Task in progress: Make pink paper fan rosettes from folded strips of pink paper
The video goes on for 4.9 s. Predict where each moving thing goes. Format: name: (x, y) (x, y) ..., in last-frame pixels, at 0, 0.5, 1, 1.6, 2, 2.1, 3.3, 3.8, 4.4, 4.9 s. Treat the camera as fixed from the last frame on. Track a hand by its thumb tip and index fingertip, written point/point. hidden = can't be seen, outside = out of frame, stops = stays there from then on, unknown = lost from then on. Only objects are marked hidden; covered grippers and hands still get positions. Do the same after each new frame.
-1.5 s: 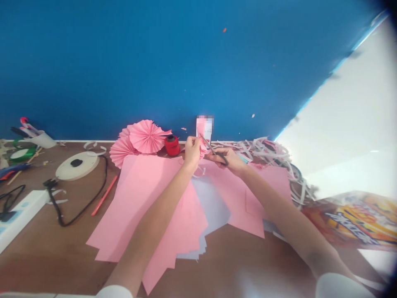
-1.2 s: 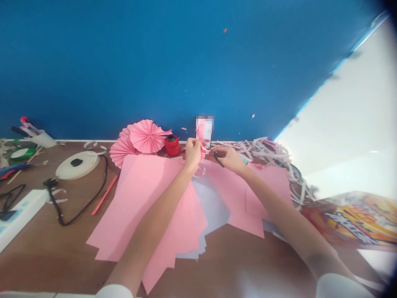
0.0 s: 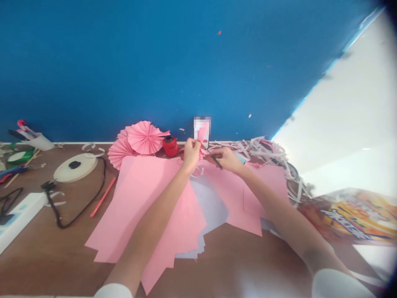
black-handled scissors: (213, 156) (213, 156) (214, 152) (214, 151) (216, 148) (218, 146) (218, 165) (219, 169) stops
left hand: (199, 143)/(199, 144) (200, 141)/(201, 143) (202, 142)/(202, 144) (201, 143)/(201, 144) (201, 141)/(201, 143) (201, 140)/(200, 142) (196, 143)/(195, 142) (202, 144)/(202, 143) (204, 146)/(205, 153) (208, 153)/(213, 150)
right hand: (207, 160)/(208, 161) (207, 160)/(206, 159) (208, 159)/(208, 158) (211, 159)/(208, 158) (211, 154)/(209, 151) (212, 153)/(210, 148) (225, 164)/(221, 162) (205, 156)/(202, 159) (227, 146)/(222, 143) (210, 151)/(208, 146)

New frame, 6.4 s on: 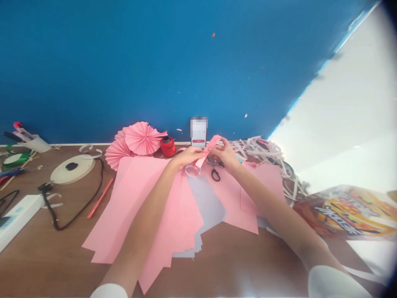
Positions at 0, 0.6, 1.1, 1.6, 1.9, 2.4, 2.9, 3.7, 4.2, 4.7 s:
left hand: (208, 154)/(208, 157) (209, 154)/(209, 157) (212, 153)/(210, 157) (212, 152)/(211, 155) (211, 156)/(210, 160) (210, 158)/(204, 164) (209, 158)/(205, 164) (208, 157)/(203, 162) (205, 157)/(199, 163) (204, 154)/(204, 159)
right hand: (209, 149)/(216, 138) (210, 151)/(215, 140) (213, 147)/(219, 136) (212, 147)/(218, 134) (215, 144)/(224, 130) (206, 153)/(208, 155) (209, 154)/(211, 154) (206, 154)/(207, 157) (209, 146)/(212, 153) (211, 147)/(215, 146)

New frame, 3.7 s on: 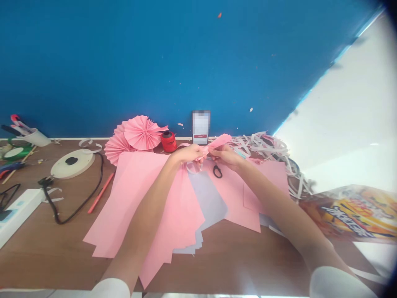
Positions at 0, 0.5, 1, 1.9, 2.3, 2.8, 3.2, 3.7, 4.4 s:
left hand: (210, 153)/(205, 159) (207, 153)/(200, 160) (206, 150)/(206, 156) (215, 150)/(218, 152) (213, 151)/(214, 156) (212, 151)/(211, 146) (212, 150)/(211, 149) (211, 152)/(211, 153) (211, 155)/(217, 158)
right hand: (208, 150)/(209, 153) (211, 142)/(215, 149) (213, 142)/(217, 142) (216, 140)/(216, 142) (219, 140)/(224, 131) (221, 138)/(228, 133) (221, 139)/(227, 133) (218, 141)/(222, 133) (217, 140)/(220, 131)

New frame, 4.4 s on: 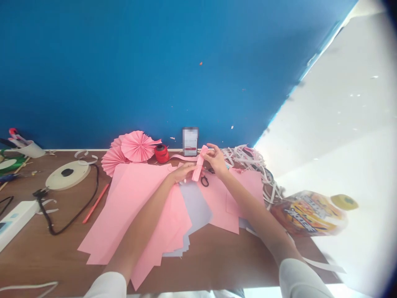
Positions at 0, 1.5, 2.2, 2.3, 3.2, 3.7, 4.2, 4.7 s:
pleated pink paper strip: (200, 163) (182, 155) (187, 158) (187, 157) (186, 152) (185, 153) (184, 155) (188, 148)
white tape strip: hidden hidden (223, 158) (223, 158) (200, 153) (197, 157) (197, 153) (200, 157)
left hand: (198, 167)/(204, 169) (183, 154)/(185, 155) (190, 154)/(192, 155) (192, 156)/(193, 157) (196, 151)/(195, 154) (194, 150)/(193, 155) (190, 149)/(191, 154) (199, 155)/(197, 153)
right hand: (202, 154)/(206, 145) (227, 162)/(225, 163) (232, 152)/(228, 155) (230, 151)/(228, 155) (211, 147)/(211, 147) (205, 164)/(200, 161) (205, 158)/(201, 152) (201, 162)/(199, 147)

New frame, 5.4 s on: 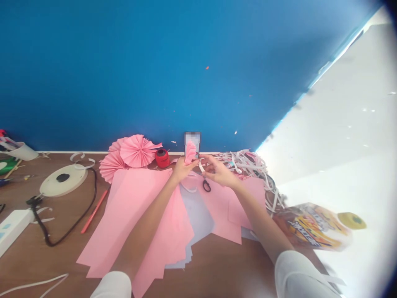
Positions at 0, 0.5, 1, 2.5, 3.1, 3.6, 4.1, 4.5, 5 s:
pleated pink paper strip: (190, 156) (183, 156) (188, 158) (198, 164) (194, 161) (198, 164) stops
white tape strip: (201, 166) (197, 159) (197, 159) (214, 159) (227, 147) hidden hidden hidden hidden
left hand: (199, 162)/(199, 162) (192, 155)/(190, 157) (196, 156)/(195, 159) (191, 162)/(191, 163) (189, 156)/(187, 156) (197, 161)/(199, 158) (198, 163)/(202, 162) (199, 163)/(203, 163) (201, 166)/(202, 163)
right hand: (204, 174)/(199, 157) (212, 161)/(206, 159) (200, 164)/(197, 160) (213, 167)/(215, 167) (230, 150)/(229, 159) (206, 166)/(207, 174) stops

